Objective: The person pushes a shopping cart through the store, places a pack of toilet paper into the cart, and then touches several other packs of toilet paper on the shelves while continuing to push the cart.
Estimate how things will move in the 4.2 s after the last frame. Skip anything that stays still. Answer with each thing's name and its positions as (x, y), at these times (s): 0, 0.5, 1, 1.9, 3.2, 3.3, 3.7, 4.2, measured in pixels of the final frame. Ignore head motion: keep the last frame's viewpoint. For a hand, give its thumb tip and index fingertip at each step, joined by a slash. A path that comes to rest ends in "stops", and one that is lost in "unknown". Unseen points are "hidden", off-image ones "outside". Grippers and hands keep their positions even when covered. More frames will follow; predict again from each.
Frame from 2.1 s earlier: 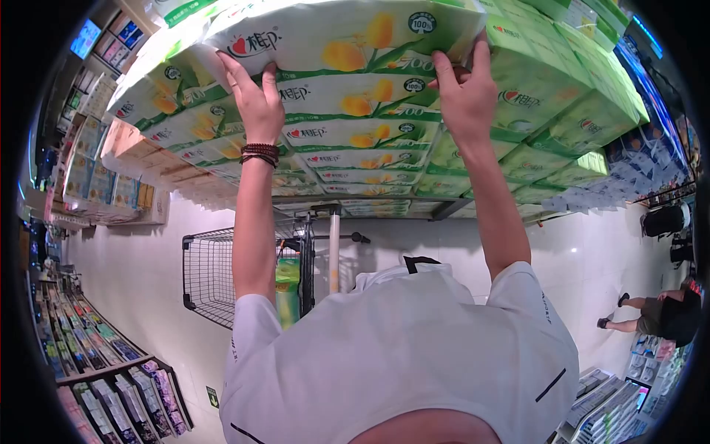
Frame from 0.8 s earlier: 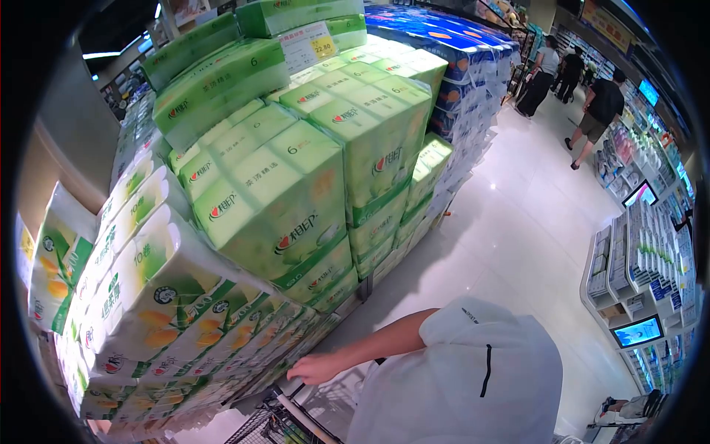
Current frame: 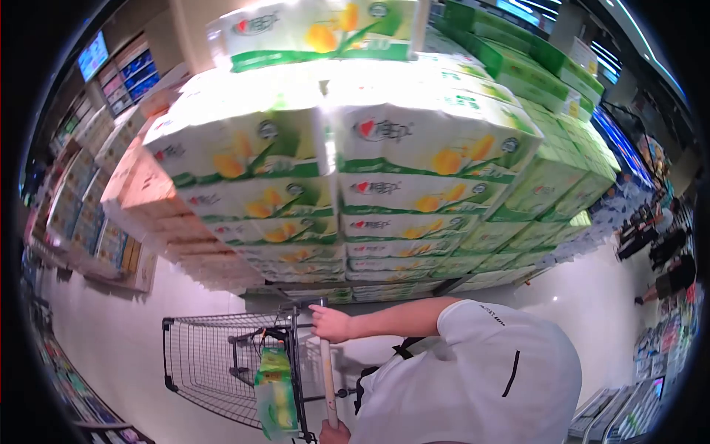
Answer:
black wire shopping cart: (246, 364) (189, 380) (145, 357) (120, 307) (120, 250) (120, 242) (129, 230) (131, 214)
left hand: (345, 421)/(333, 422) (275, 421)/(272, 424) (210, 418)/(209, 421) (145, 393)/(144, 392) (109, 311)/(109, 309) (108, 307)/(109, 304) (110, 291)/(108, 291) (110, 274)/(112, 270)
right hand: (325, 335)/(321, 331) (263, 333)/(261, 327) (205, 340)/(206, 336) (162, 351)/(165, 348) (131, 297)/(134, 295) (130, 293)/(133, 290) (133, 276)/(135, 274) (133, 261)/(135, 258)

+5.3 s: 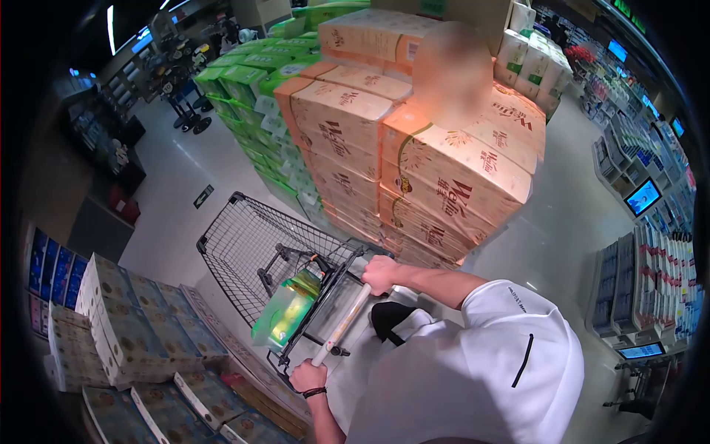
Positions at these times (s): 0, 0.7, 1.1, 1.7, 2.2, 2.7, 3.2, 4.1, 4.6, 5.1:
black wire shopping cart: (277, 266) (249, 223) (241, 201) (241, 183) (225, 175) (198, 164) (181, 163) (176, 148) (183, 139) (189, 130)
left hand: (315, 365)/(310, 363) (273, 317)/(269, 317) (257, 293)/(252, 293) (250, 268)/(246, 268) (233, 256)/(230, 256) (197, 234)/(195, 234) (176, 229)/(174, 229) (166, 204)/(165, 203) (162, 195)/(161, 194) (161, 183)/(161, 182)
right hand: (376, 288)/(375, 282) (335, 248)/(334, 243) (317, 225)/(316, 221) (307, 203)/(306, 199) (287, 192)/(288, 190) (247, 182)/(249, 180) (222, 185)/(225, 183) (207, 162)/(209, 161) (200, 160)/(203, 159) (199, 154)/(202, 154)

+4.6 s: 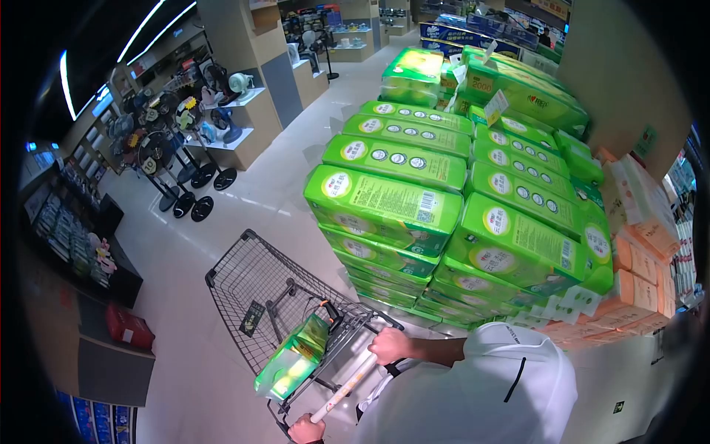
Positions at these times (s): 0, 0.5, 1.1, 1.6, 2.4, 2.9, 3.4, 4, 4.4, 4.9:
black wire shopping cart: (283, 307) (275, 263) (234, 209) (218, 186) (249, 145) (281, 120) (294, 112) (304, 97) (310, 91) (320, 87)
left hand: (318, 419)/(310, 416) (289, 397)/(286, 394) (229, 335)/(229, 333) (211, 284)/(211, 282) (221, 235)/(221, 233) (235, 207)/(236, 205) (248, 192)/(248, 191) (263, 168)/(263, 167) (274, 153)/(273, 152) (286, 141)/(286, 140)
right hand: (383, 356)/(382, 350) (363, 343)/(363, 337) (307, 311)/(310, 306) (276, 273)/(280, 271) (280, 237)/(286, 236) (292, 208)/(296, 210) (304, 189)/(309, 191) (317, 168)/(320, 169) (321, 156)/(326, 158) (331, 145)/(334, 146)

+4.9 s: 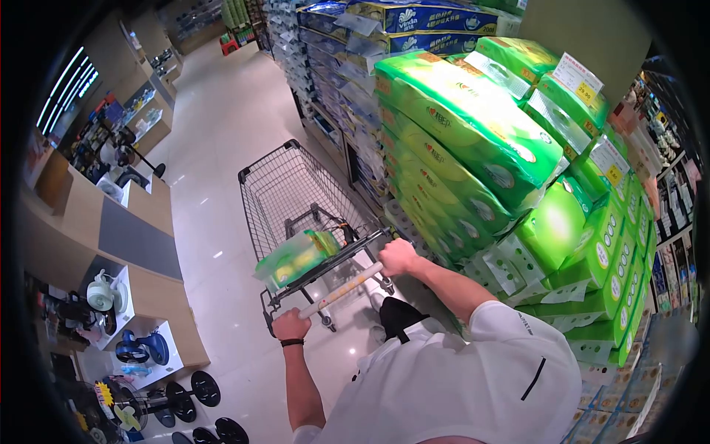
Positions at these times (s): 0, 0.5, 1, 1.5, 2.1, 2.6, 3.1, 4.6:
black wire shopping cart: (305, 220) (292, 156) (286, 122) (285, 110) (278, 86) (283, 76) stops
blue and gold Vinda toilet paper pack: (419, 18) (419, 18) (419, 18) (419, 18) (419, 18) (388, 13) (392, 12) (336, 28)
left hand: (302, 318)/(298, 317) (288, 271)/(285, 272) (276, 233)/(273, 234) (268, 211)/(266, 211) (292, 148)/(287, 141) (353, 36)/(352, 24) (351, 22)/(353, 18) (237, 55)/(250, 50)
right hand: (389, 269)/(390, 263) (369, 225)/(372, 220) (348, 189)/(351, 186) (337, 169)/(338, 167) (327, 155)/(328, 151) (329, 150)/(327, 131) (373, 222)/(384, 218) (367, 41)/(383, 39)

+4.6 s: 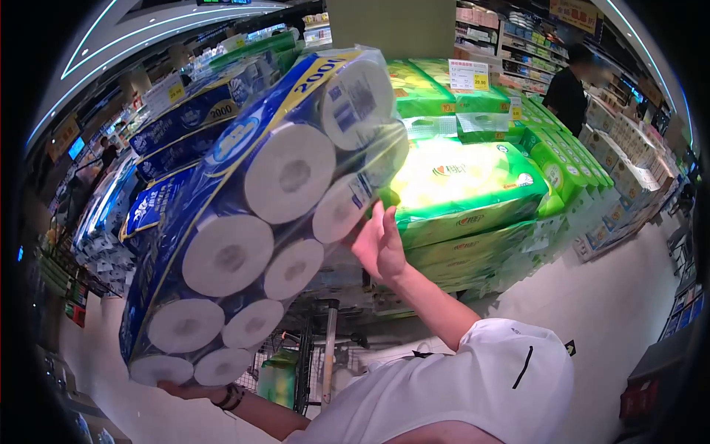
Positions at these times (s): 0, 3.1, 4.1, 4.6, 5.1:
black wire shopping cart: (291, 355) (291, 355) (291, 355) (291, 355) (239, 336)
blue and gold Vinda toilet paper pack: (261, 216) (427, 192) (233, 279) (121, 325) (212, 325)
left hand: (160, 378)/(154, 349) (436, 24)/(421, 25) (51, 269)/(42, 240) (59, 300)/(37, 272) (226, 338)/(204, 313)
right hand: (398, 207)/(358, 184) (440, 307)/(421, 292) (364, 324)/(346, 305) (312, 311)/(303, 306) (309, 319)/(301, 316)

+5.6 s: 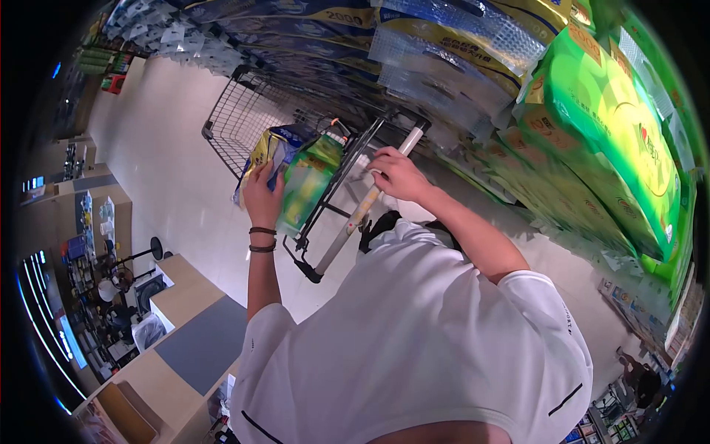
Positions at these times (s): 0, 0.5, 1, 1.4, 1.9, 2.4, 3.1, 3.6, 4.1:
black wire shopping cart: (291, 155) (274, 144) (254, 150) (215, 159) (190, 155) (173, 126) (164, 92) (154, 87) (134, 101)
blue and gold Vinda toilet paper pack: (272, 159) (177, 139) stops
left hand: (279, 176)/(271, 163) (357, 234)/(344, 233) (325, 249)/(319, 252) (293, 238)/(288, 242) (254, 220)/(250, 222) (230, 193)/(227, 194) (206, 172)/(203, 177) (190, 167)/(186, 170) (164, 178)/(162, 181)
right hand: (378, 177)/(371, 169) (383, 150)/(396, 153) (357, 166)/(374, 173) (308, 159)/(326, 160) (276, 160)/(277, 144) (260, 118)/(259, 114) (236, 103)/(235, 101) (218, 102)/(219, 98) (195, 114)/(197, 110)

